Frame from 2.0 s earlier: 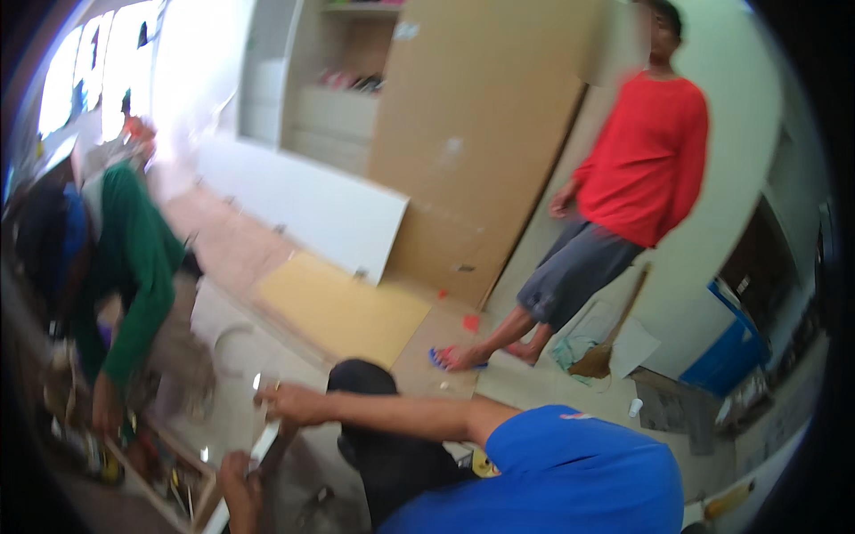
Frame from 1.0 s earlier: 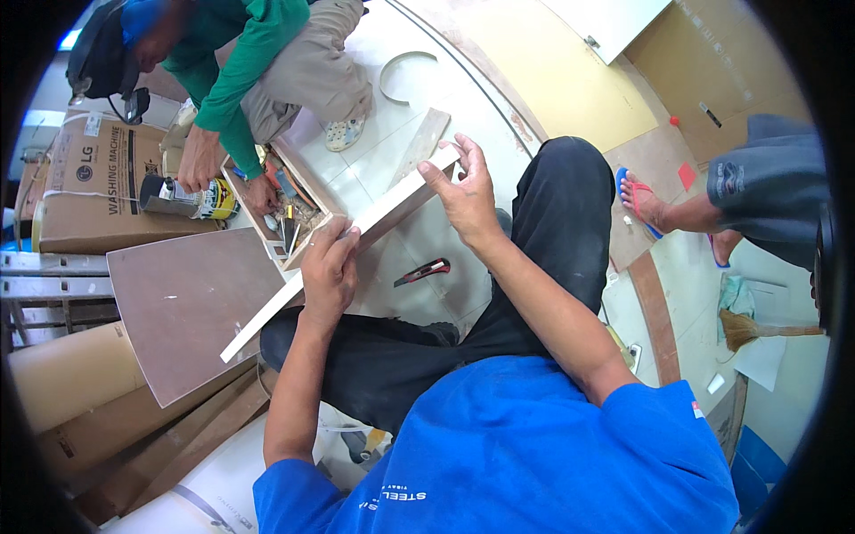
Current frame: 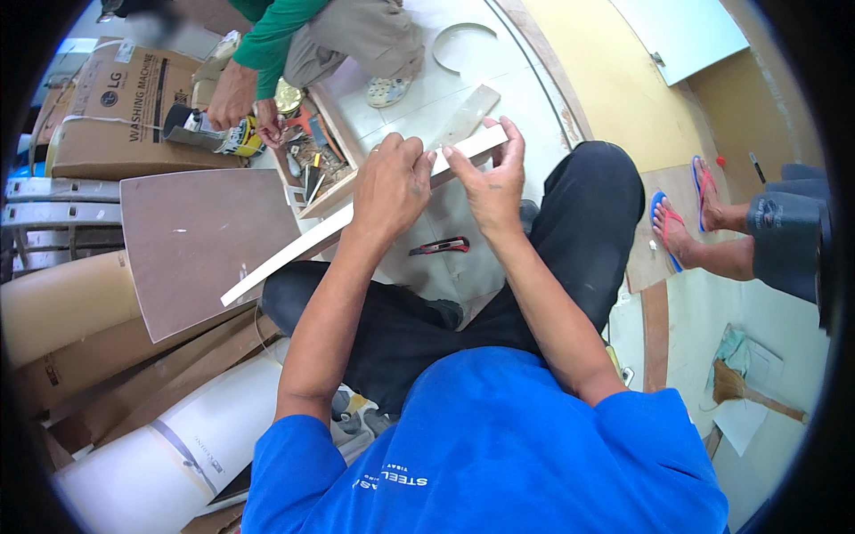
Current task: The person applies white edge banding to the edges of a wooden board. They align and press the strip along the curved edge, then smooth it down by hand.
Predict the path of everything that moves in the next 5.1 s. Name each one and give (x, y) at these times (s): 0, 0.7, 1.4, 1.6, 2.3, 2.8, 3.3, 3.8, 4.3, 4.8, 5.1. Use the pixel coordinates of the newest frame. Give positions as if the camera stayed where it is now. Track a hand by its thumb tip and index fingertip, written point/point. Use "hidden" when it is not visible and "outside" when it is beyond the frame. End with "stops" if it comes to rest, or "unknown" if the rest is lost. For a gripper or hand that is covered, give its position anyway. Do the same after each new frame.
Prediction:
brown plywood board: (341, 239) (350, 232) (358, 228) (352, 223) (331, 245) (318, 252) (326, 247) (321, 255) (312, 260) (301, 265) (294, 282)
white edge banding strip: (350, 215) (357, 202) (340, 217) (333, 213) (315, 228) (304, 237) (305, 232) (292, 237) (284, 244) (275, 249) (266, 263)
left hand: (430, 154)/(412, 162) (438, 149)/(430, 149) (482, 150)/(464, 141) (471, 151)/(458, 145) (270, 275)/(262, 262) (271, 278)/(262, 262) (239, 282)/(231, 274) (238, 281)/(242, 285) (241, 279)/(241, 287) (242, 274)/(238, 277) (241, 278)/(237, 280)
right hand: (452, 145)/(494, 120) (456, 130)/(488, 107) (509, 133)/(494, 113) (508, 127)/(491, 110) (343, 226)/(320, 209) (329, 242)/(312, 217) (333, 224)/(304, 215) (336, 222)/(310, 207) (336, 222)/(309, 202) (313, 229)/(313, 188) (279, 252)/(274, 223)

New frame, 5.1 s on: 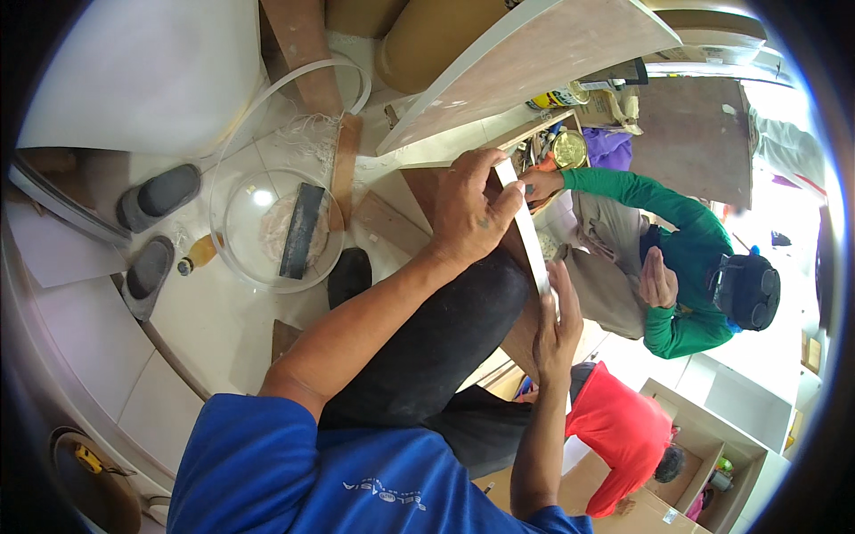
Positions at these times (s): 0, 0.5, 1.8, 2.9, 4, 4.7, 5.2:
brown plywood board: (522, 320) (518, 331) (526, 332) (518, 331) (501, 311) (444, 233) (508, 297)
white edge banding strip: (536, 260) (522, 227) (547, 246) (541, 246) (536, 296) (500, 272) (520, 295)
left hand: (518, 185)/(502, 153) (512, 184)/(498, 155) (531, 213)/(535, 152) (509, 197)/(526, 169) (484, 157)/(483, 156) (444, 152)/(473, 141) (552, 390)/(575, 374)
right hand: (545, 290)/(556, 262) (514, 237)/(526, 203) (522, 256)/(544, 238) (519, 250)/(538, 225) (512, 247)/(529, 211) (570, 329)/(600, 323) (566, 384)/(561, 383)

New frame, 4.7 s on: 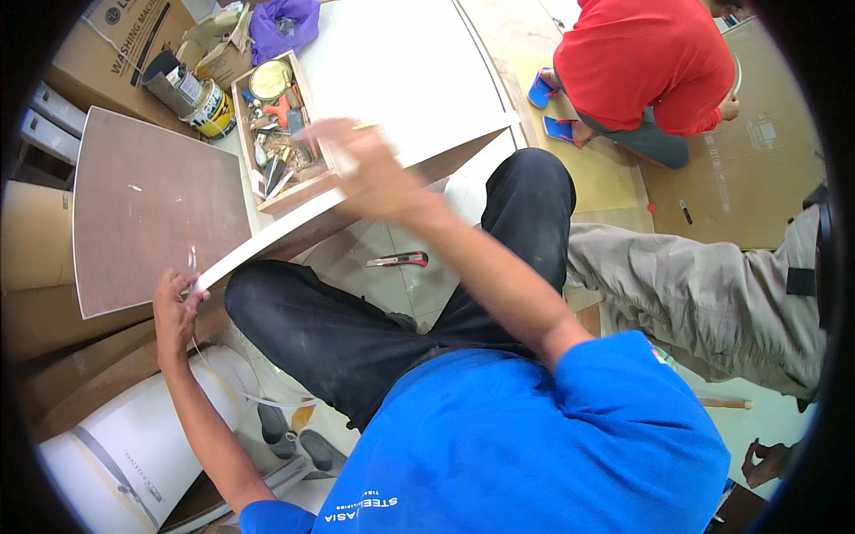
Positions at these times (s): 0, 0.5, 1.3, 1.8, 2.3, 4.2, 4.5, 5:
brown plywood board: (325, 223) (316, 223) (336, 209) (360, 196) (335, 224) stops
white edge banding strip: (327, 202) (345, 186) (359, 170) (299, 218) (172, 356) (136, 132) (257, 152) (295, 177)
left hand: (201, 297)/(194, 275) (460, 161)/(451, 119) (477, 112)/(463, 93) unknown
right hand: (332, 169)/(320, 132) (505, 110)/(511, 112) (488, 110)/(488, 95) (493, 120)/(496, 104) (446, 91)/(451, 37) unknown

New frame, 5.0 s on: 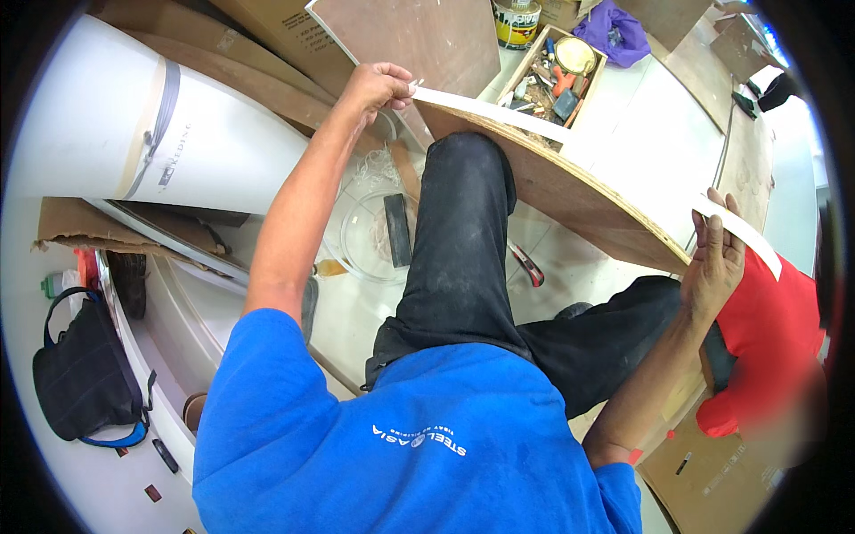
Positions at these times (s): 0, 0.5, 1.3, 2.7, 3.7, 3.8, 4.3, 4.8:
brown plywood board: (554, 191) (554, 191) (554, 191) (564, 196) (582, 210) (585, 210) (591, 220) (600, 223)
white edge banding strip: (574, 139) (568, 149) (571, 156) (573, 166) (606, 194) (610, 196) (613, 207) (619, 208)
left hand: (411, 88)/(409, 80) (415, 89)/(411, 79) (414, 91)/(419, 87) (431, 108)/(443, 91) (553, 174)/(564, 155) (563, 179)/(573, 160) (550, 176)/(560, 160) (547, 171)/(557, 156)
right hand: (717, 219)/(723, 197) (705, 231)/(712, 211) (686, 230)/(692, 214) (672, 235)/(679, 223) (660, 234)/(675, 226) (655, 232)/(663, 237) (647, 238)/(669, 267) (673, 248)/(683, 286)

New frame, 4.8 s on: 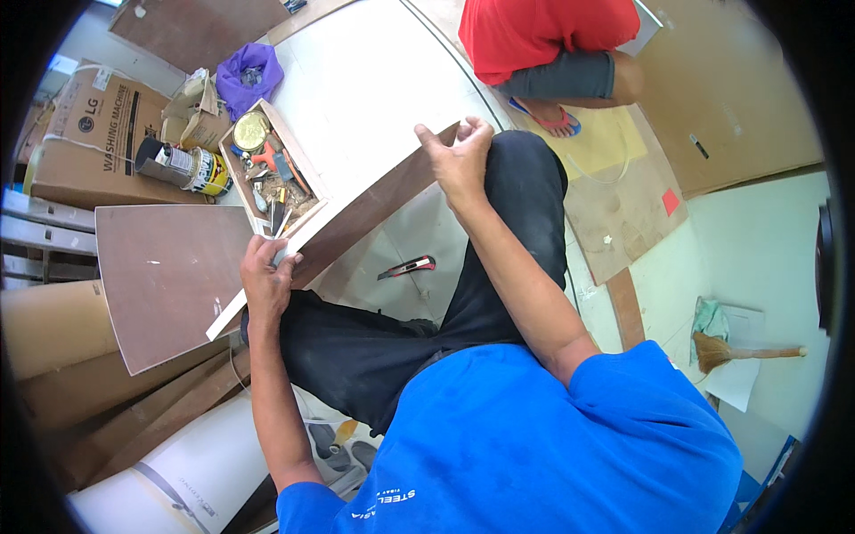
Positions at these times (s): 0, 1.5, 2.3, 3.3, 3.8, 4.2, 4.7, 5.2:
brown plywood board: (358, 216) (350, 220) (352, 218) (325, 248) (336, 235) (336, 232) (330, 241) (317, 249)
white edge banding strip: (347, 194) (341, 193) (332, 198) (324, 213) (326, 199) (331, 196) (330, 204) (298, 235)
left hand: (295, 256)/(284, 242) (308, 237)/(298, 225) (346, 234)/(318, 197) (387, 177)/(371, 156) (391, 155)/(383, 142) (396, 164)/(383, 137) (386, 174)/(383, 150) (357, 222)/(332, 184)
right hand: (414, 132)/(467, 125) (419, 116)/(447, 111) (373, 212)/(342, 179) (426, 142)/(410, 123) (413, 136)/(395, 121) (412, 155)/(386, 127) (442, 129)/(416, 126) (398, 188)/(366, 149)

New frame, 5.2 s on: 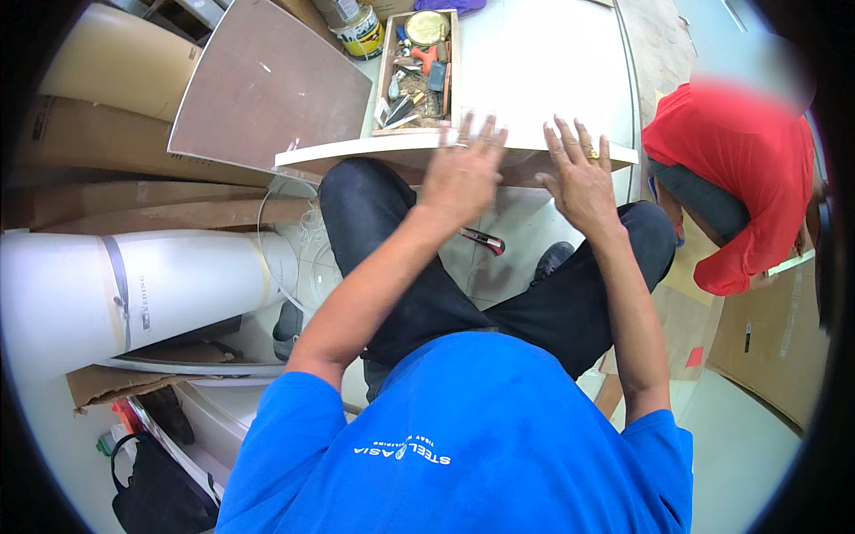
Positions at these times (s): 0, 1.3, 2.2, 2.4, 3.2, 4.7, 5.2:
brown plywood board: (425, 164) (407, 164) (461, 160) (465, 152) (405, 174) (439, 161) (478, 152)
white edge banding strip: (434, 142) (392, 139) (425, 126) (432, 125) (359, 132) (451, 130) (486, 123)
left hand: (492, 172)/(498, 126) (377, 151)/(373, 142) (350, 149)/(334, 117) (330, 152)/(306, 122) (300, 136)/(301, 143) (286, 153)/(289, 158) (275, 164)/(280, 164)
right hand: (544, 174)/(548, 125) (408, 153)/(395, 124) (384, 141)/(352, 125) (389, 139)/(355, 124) (393, 143)/(363, 124) (498, 108)/(561, 92) (574, 110)/(610, 130)

